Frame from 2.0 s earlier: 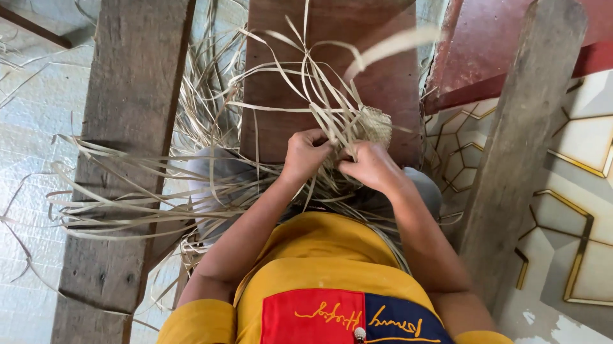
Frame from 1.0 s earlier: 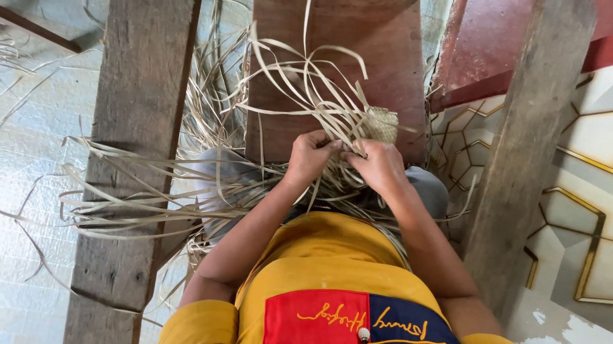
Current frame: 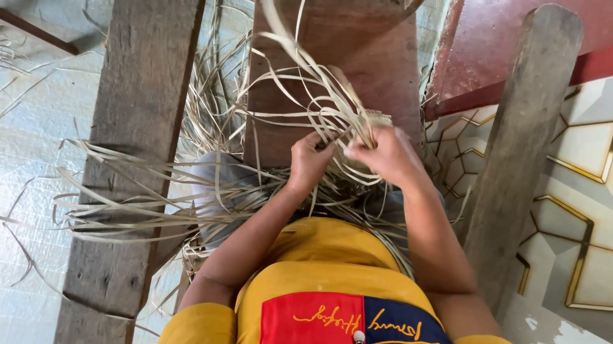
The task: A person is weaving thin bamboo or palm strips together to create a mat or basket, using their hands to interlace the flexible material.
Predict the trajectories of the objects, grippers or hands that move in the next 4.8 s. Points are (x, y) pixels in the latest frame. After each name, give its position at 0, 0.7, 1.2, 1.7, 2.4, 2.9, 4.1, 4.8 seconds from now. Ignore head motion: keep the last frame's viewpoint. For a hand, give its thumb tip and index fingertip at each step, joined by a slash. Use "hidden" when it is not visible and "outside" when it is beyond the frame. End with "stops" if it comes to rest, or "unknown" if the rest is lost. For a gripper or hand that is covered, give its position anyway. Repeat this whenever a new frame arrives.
partly woven palm-strip basket with loose ends: (356, 145) (362, 149) (357, 168) (356, 152) (358, 153) (356, 164) (358, 149) (359, 157)
left hand: (337, 142)/(335, 136) (341, 148)/(341, 142) (352, 152)/(345, 156) (344, 142)/(341, 144) (345, 150)/(345, 148) (349, 145)/(346, 148) (343, 138)/(344, 135) (355, 141)/(347, 145)
right hand: (345, 154)/(359, 159) (344, 153)/(357, 166) (342, 157)/(351, 154) (353, 160)/(368, 167) (353, 157)/(368, 160) (341, 148)/(350, 150) (353, 158)/(366, 159) (348, 129)/(361, 128)

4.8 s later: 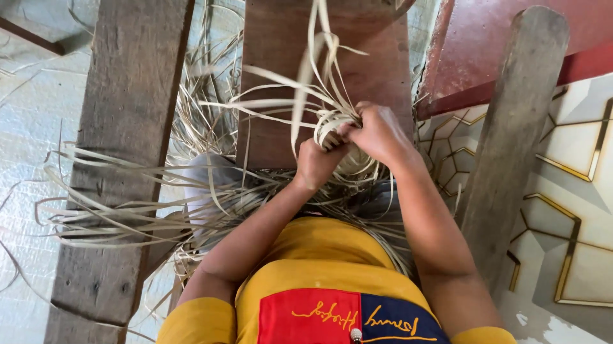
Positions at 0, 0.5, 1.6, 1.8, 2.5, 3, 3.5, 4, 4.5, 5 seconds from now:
partly woven palm-strip basket with loose ends: (352, 158) (345, 158) (347, 156) (347, 156) (354, 156) (352, 144) (343, 140) (341, 148) (343, 151) (347, 147)
left hand: (348, 142)/(340, 146) (345, 143)/(339, 141) (342, 138)/(336, 128) (340, 139)/(336, 129) (340, 150)/(338, 136) (342, 122)/(326, 126) (331, 109)/(322, 107) outside (316, 156)/(298, 139) (349, 127)/(336, 117)
right hand: (341, 130)/(354, 130) (338, 162)/(355, 167) (355, 140)/(355, 149) (352, 148)/(357, 156) (346, 122)/(352, 136) (415, 61)/outside (351, 153)/(351, 151) (377, 148)/(366, 154) (342, 111)/(341, 112) (330, 109)/(338, 109)

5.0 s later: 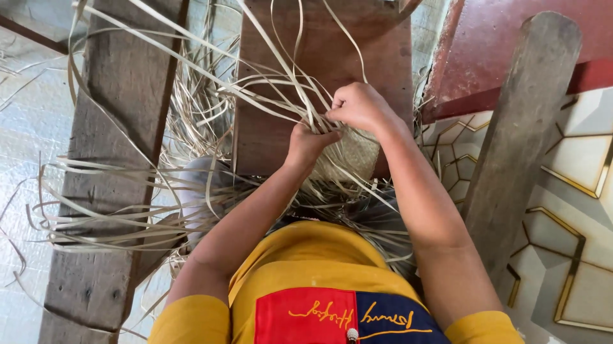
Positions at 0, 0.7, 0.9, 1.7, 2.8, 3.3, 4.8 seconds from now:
left hand: (347, 135)/(334, 124) (351, 135)/(339, 120) (348, 123)/(342, 108) (339, 124)/(334, 111) (302, 157)/(309, 147) (261, 174)/(260, 174) (358, 122)/(352, 125)
right hand: (327, 116)/(336, 116) (341, 118)/(348, 116) (344, 120)/(350, 115) outside (350, 133)/(353, 132) (366, 120)/(366, 120) (363, 101)/(360, 104)

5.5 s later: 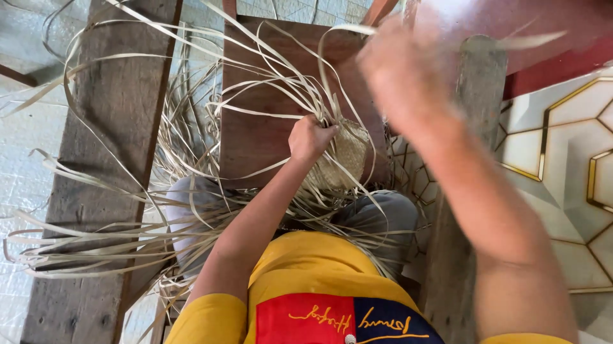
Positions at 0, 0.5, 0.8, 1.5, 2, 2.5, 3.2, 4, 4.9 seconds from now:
partly woven palm-strip basket with loose ends: (337, 158) (330, 159) (331, 155) (331, 162) (333, 163) (322, 158) (334, 167) (337, 175) (344, 187)
left hand: (340, 130)/(327, 132) (336, 127)/(330, 127) (323, 131)/(319, 130) (328, 142)/(323, 137) (336, 142)/(330, 134) (312, 137)/(306, 135) (330, 148)/(323, 142) (261, 83)/(246, 90) (313, 178)/(316, 169)
right hand: (360, 71)/(362, 80) (350, 139)/(349, 141) (372, 196)/(370, 196) (336, 159)/(342, 160) (343, 161)/(339, 161) (379, 173)/(376, 170) (338, 138)/(338, 121) (351, 153)/(351, 157) (347, 162)/(368, 169)

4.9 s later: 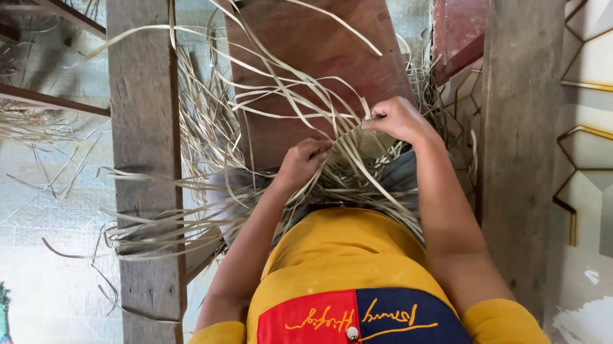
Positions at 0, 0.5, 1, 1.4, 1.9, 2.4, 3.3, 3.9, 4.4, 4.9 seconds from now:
partly woven palm-strip basket with loose ends: (362, 153) (367, 147) (366, 147) (361, 146) (360, 146) (367, 145) (374, 170) (358, 154) (377, 145) (368, 135)
left hand: (327, 150)/(330, 140) (240, 191)/(241, 193) (311, 164)/(312, 132) (217, 261)/(223, 238) (180, 273)/(102, 234) (310, 223)/(295, 171) (259, 271)/(273, 253) (213, 305)/(182, 267) (337, 136)/(357, 135) (357, 130)/(367, 110)
right hand: (362, 126)/(386, 129) (369, 115)/(383, 119) (366, 114)/(384, 121) (369, 115)/(382, 115) (369, 112)/(376, 113) (370, 118)/(384, 119) (388, 134)/(394, 136) (359, 123)/(365, 127) (373, 114)/(374, 110) (365, 110)/(377, 105)

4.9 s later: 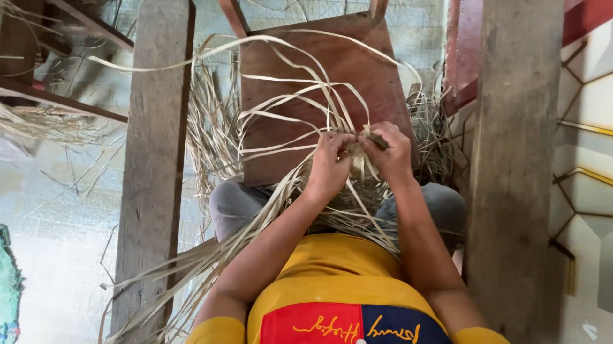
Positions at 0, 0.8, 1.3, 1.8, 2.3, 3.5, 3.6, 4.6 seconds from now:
partly woven palm-strip basket with loose ends: (356, 162) (347, 166) (365, 166) (348, 170) (356, 180) (349, 176) (349, 176) (341, 175)
left hand: (345, 158)/(355, 140) (340, 132)/(346, 121) (343, 158)/(343, 157) (77, 178)/(36, 184) (350, 144)/(354, 134) (346, 144)/(348, 137) (345, 143)/(346, 138) (319, 137)/(328, 136)
right hand: (355, 138)/(367, 135) (363, 129)/(368, 111) (359, 138)/(370, 134) (362, 134)/(372, 117) (362, 140)/(359, 134) (353, 140)/(353, 137) (353, 141)/(354, 137) (347, 144)/(345, 140)

